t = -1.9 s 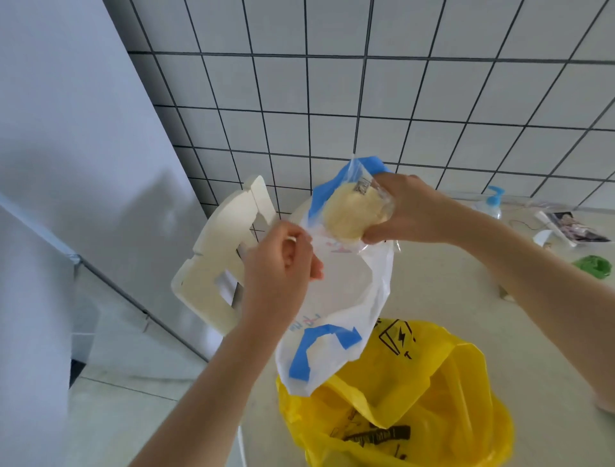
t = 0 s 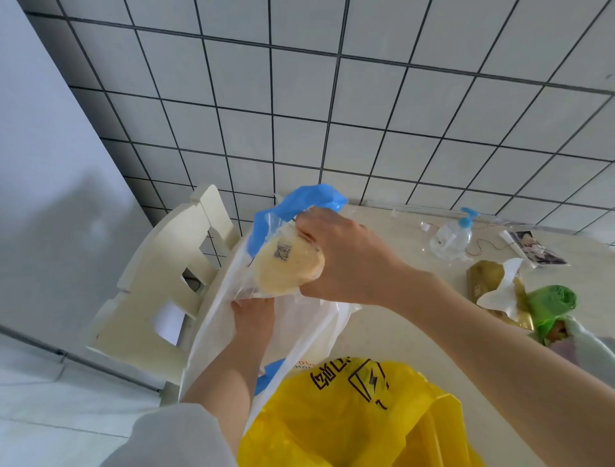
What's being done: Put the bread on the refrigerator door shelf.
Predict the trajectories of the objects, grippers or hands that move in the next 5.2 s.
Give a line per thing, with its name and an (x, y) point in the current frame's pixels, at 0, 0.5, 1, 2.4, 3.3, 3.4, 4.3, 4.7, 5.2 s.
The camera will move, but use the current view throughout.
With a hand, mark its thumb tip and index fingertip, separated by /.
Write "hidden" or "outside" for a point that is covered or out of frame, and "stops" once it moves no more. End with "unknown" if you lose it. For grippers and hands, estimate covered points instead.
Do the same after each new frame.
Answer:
white plastic bag with blue handles: (288, 323) (294, 312) (296, 305) (306, 313) (306, 313) (306, 313) hidden hidden hidden
round bread in clear wrapper: (286, 260) (276, 256) (278, 246) outside hidden hidden hidden hidden hidden
left hand: (262, 306)/(254, 296) (262, 308)/(264, 297) (268, 328)/(284, 279) outside unknown
right hand: (298, 279)/(304, 247) (291, 269)/(294, 237) (296, 265)/(300, 230) outside unknown

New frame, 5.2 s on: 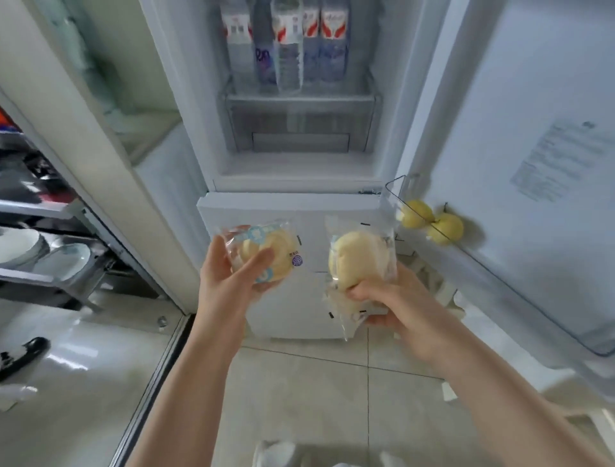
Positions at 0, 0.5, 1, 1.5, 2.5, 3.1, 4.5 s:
bread in blue-printed wrapper: (263, 253) (293, 128) outside outside outside outside outside
round bread in clear wrapper: (360, 260) (386, 171) outside hidden outside hidden outside
round bread in clear wrapper: (350, 306) (352, 212) (420, 35) outside outside outside outside
left hand: (271, 252)/(256, 235) (304, 135)/(295, 108) outside outside outside outside outside
right hand: (347, 296)/(345, 265) (344, 194)/(374, 167) outside unknown

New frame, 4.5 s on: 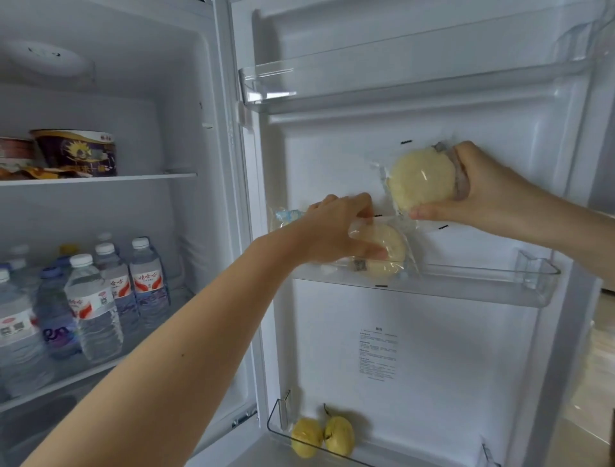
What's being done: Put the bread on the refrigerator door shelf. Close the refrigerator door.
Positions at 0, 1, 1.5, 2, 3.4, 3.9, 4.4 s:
round bread in clear wrapper: (423, 181) (416, 243) (437, 252) (437, 252) (437, 252) (437, 252) hidden
round bread in clear wrapper: (381, 249) (349, 241) (365, 245) (365, 245) (365, 245) hidden hidden
white refrigerator door: (408, 265) (408, 265) (408, 265) (408, 265) (473, 288) (482, 379) outside
left hand: (390, 253)/(370, 225) (354, 243)/(355, 198) (369, 279)/(380, 258) (530, 339)/(532, 310) outside/(580, 332) outside unknown
right hand: (408, 215)/(434, 170) (426, 236)/(417, 198) (456, 267)/(445, 243) (614, 272)/(586, 250) outside outside unknown

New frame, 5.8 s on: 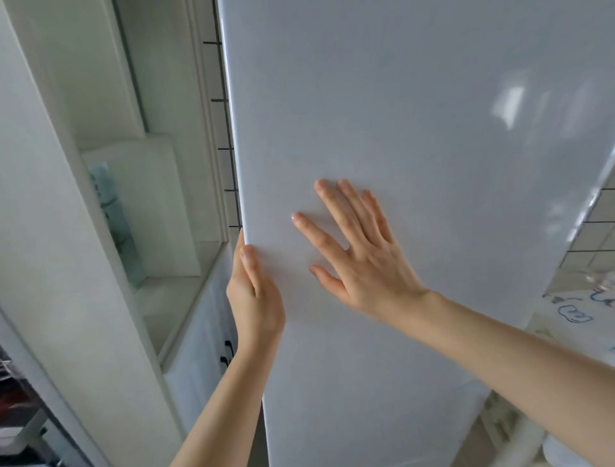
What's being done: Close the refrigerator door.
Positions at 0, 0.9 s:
white refrigerator door: (404, 193) (438, 188)
left hand: (239, 248)/(264, 241) (271, 319)/(246, 275)
right hand: (314, 256)/(303, 206) (391, 326)/(382, 281)

